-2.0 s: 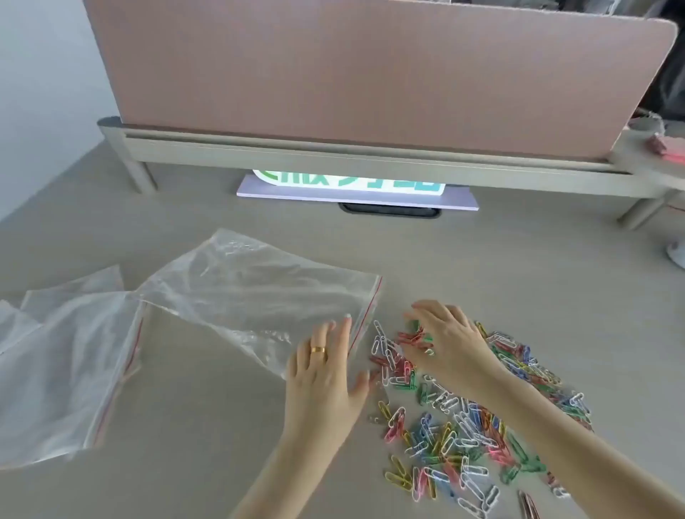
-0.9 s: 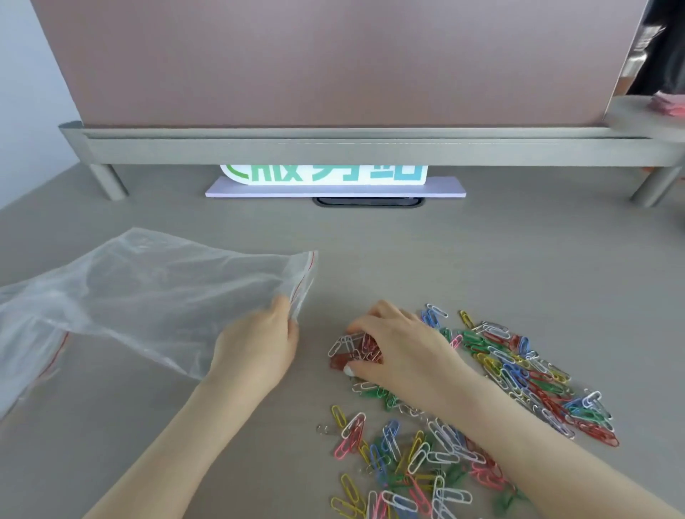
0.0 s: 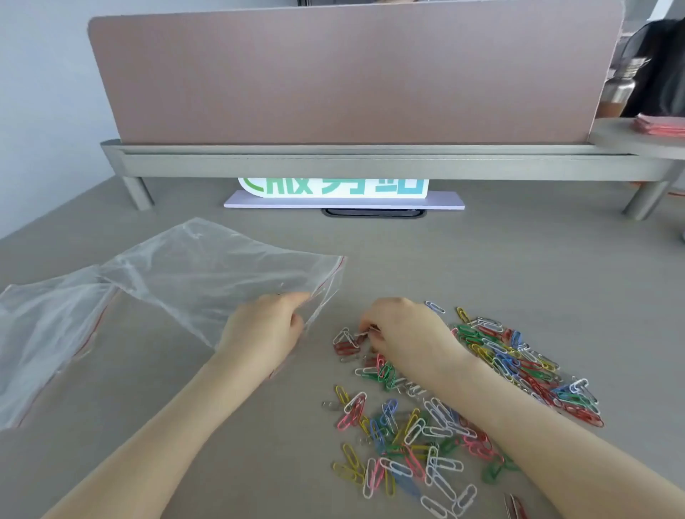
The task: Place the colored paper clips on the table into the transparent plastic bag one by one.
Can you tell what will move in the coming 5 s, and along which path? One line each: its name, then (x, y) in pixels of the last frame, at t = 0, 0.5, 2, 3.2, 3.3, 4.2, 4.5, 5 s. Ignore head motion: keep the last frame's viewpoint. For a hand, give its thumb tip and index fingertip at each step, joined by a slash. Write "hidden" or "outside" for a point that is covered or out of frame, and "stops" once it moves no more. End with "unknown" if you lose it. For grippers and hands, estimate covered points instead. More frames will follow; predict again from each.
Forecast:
transparent zip bag: (230, 284) (258, 281) (242, 282) (244, 289) (243, 288) (253, 295) (260, 296) (267, 293)
small bunch of red and white paper clips: (367, 333) (330, 304) hidden hidden hidden hidden hidden hidden
small bunch of red and green paper clips: hidden hidden (393, 353) (370, 328) (344, 320) (350, 336) (385, 319) hidden
left hand: (290, 304)/(312, 286) (288, 298)/(308, 276) (285, 310)/(302, 290) (279, 311)/(297, 293) (286, 307)/(301, 291) (309, 334)/(313, 308) (306, 325)/(316, 311) (301, 319)/(316, 306)
right hand: (377, 326)/(358, 325) (336, 309)/(320, 314) (382, 350)/(360, 342) (372, 324)/(353, 331) (348, 317)/(328, 324) (356, 324)/(334, 328) (390, 310)/(370, 310) (401, 310)/(381, 301)

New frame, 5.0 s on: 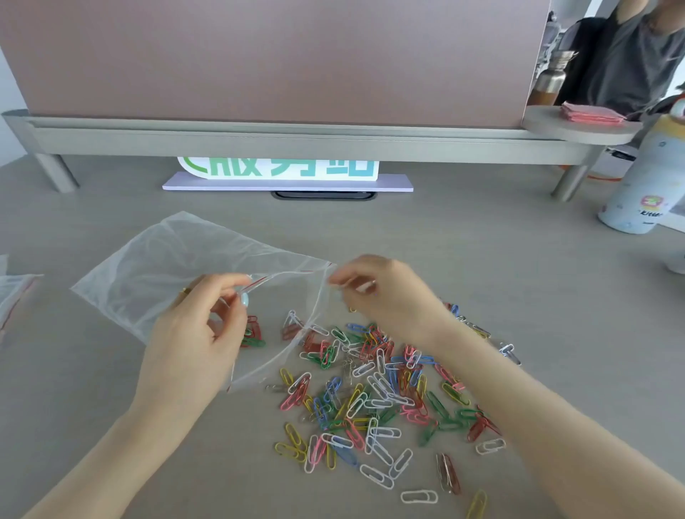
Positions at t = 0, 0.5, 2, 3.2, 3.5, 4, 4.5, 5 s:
transparent zip bag: (203, 276) (210, 276) (204, 269) (187, 270) (185, 266) (192, 267) (197, 269) (198, 268)
left hand: (240, 301)/(255, 287) (241, 307)/(258, 295) (189, 291)/(216, 254) (177, 284)/(200, 249) (176, 280)/(199, 247) (198, 290)/(220, 257) (205, 292)/(226, 261) (198, 286)/(220, 252)
right hand: (344, 288)/(325, 280) (403, 304)/(401, 287) (407, 312)/(394, 312) (317, 269)/(312, 281) (352, 304)/(348, 298) (345, 362)/(339, 298) (363, 339)/(345, 334) (370, 327)/(351, 330)

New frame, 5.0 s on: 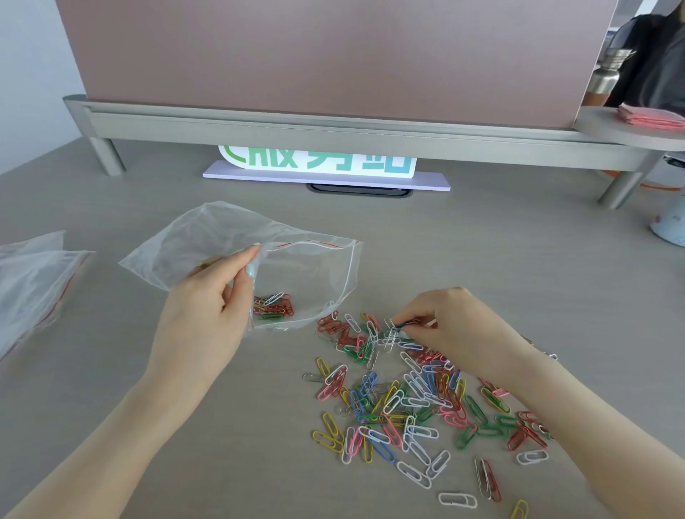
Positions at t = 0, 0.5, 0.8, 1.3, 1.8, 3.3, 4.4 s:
transparent zip bag: (244, 255) (242, 261) (229, 258) (227, 254) (225, 254) (247, 254) (236, 255)
small bunch of blue and white paper clips: (400, 326) (393, 299) (296, 281) (273, 299) hidden hidden hidden
small bunch of red, green and white paper clips: hidden hidden hidden hidden hidden (382, 346) (292, 291)
left hand: (243, 271)/(265, 240) (254, 275)/(270, 248) (250, 270)/(266, 243) (238, 266)/(255, 242) (201, 253)/(216, 229) (247, 277)/(267, 255) (254, 273)/(272, 249)
right hand: (406, 325)/(387, 326) (401, 303)/(388, 295) (310, 282)/(294, 276) (279, 273)/(310, 294) (318, 320)/(298, 314) (370, 350)/(350, 343) (308, 289)/(288, 285)

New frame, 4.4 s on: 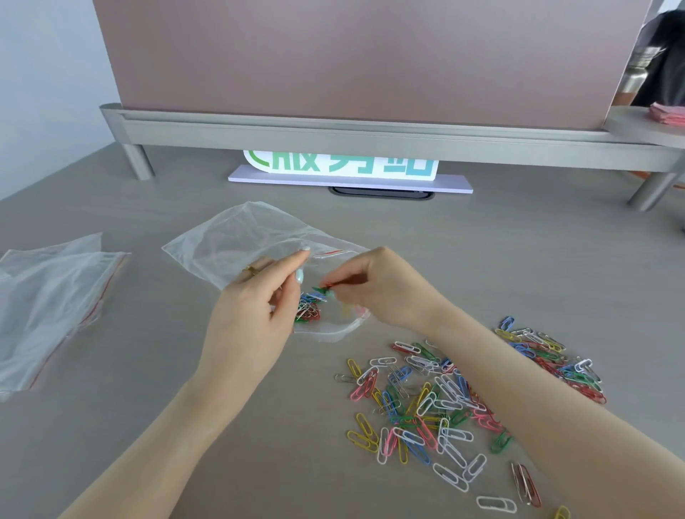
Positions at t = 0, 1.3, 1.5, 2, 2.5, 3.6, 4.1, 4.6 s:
transparent zip bag: (273, 255) (285, 268) (292, 270) (297, 270) (300, 269) (301, 271) (295, 267) (305, 275)
small bunch of red and yellow paper clips: hidden hidden hidden (483, 353) (475, 354) (437, 302) hidden hidden
left hand: (291, 272)/(306, 249) (323, 292)/(335, 271) (327, 298)/(341, 275) (333, 300)/(347, 277) (328, 300)/(342, 277) (324, 291)/(337, 267) (320, 286)/(331, 264) (320, 294)/(335, 270)
right hand: (338, 289)/(319, 285) (528, 305)/(503, 295) (523, 325)/(493, 318) (450, 361)/(452, 318) (469, 357)/(454, 349) (434, 306)/(426, 297) (332, 292)/(336, 310) (417, 331)/(419, 308)

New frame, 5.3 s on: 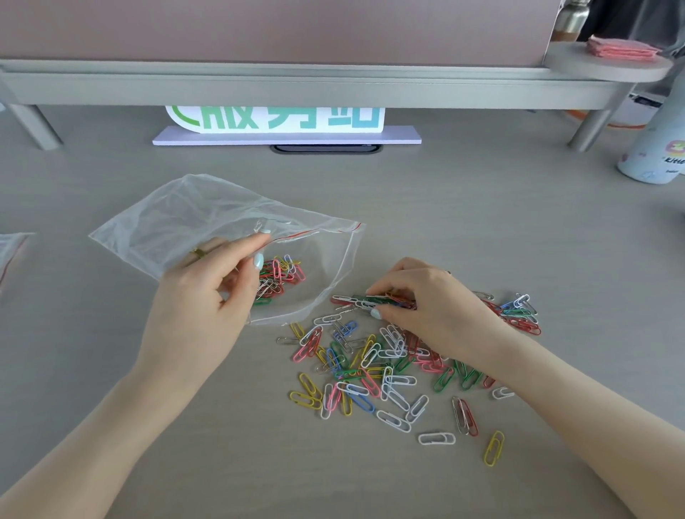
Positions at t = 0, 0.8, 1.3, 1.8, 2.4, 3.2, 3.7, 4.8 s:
transparent zip bag: (233, 235) (232, 236) (226, 235) (217, 231) (218, 232) (223, 240) stops
small bunch of green, red and white paper clips: (385, 301) (394, 286) (387, 270) (261, 255) hidden hidden hidden hidden
left hand: (250, 261)/(270, 234) (249, 261)/(269, 233) (239, 250)/(265, 225) (238, 250)/(265, 222) (242, 253)/(265, 226) (259, 270)/(284, 242) stops
right hand: (375, 306)/(362, 294) (396, 285)/(375, 287) (385, 275)/(372, 274) (275, 262)/(268, 267) (264, 252)/(268, 282) (525, 289)/(500, 287) (460, 327)/(461, 298) (472, 296)/(455, 297)

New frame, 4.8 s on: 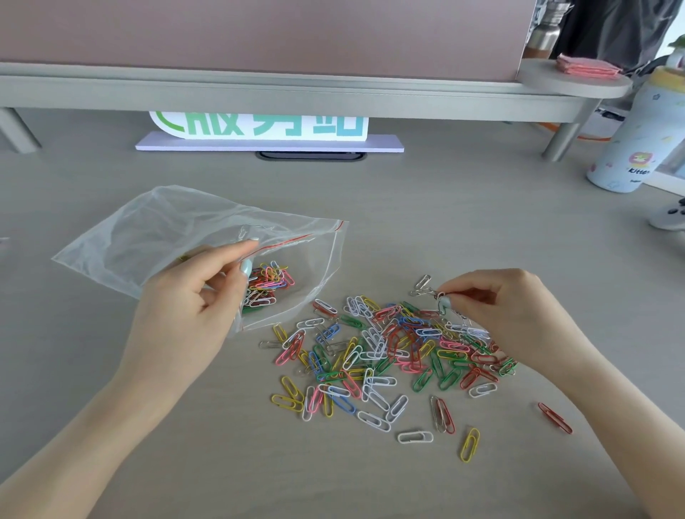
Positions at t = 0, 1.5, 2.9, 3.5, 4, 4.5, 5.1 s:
transparent zip bag: (209, 246) (194, 242) (209, 245) stops
small bunch of yellow, blue and white paper clips: hidden hidden (407, 314) (412, 302) (358, 273) (256, 248) hidden
left hand: (242, 269)/(265, 243) (222, 257)/(242, 227) (228, 267)/(253, 237) (229, 265)/(251, 234) (227, 264)/(253, 235) (224, 261)/(247, 229) (224, 261)/(247, 231)
right hand: (450, 298)/(434, 299) (320, 271)/(302, 280) (412, 316)/(404, 318) (414, 304)/(413, 308) (355, 274)/(350, 275) (261, 250)/(271, 264) (262, 247)/(279, 274)

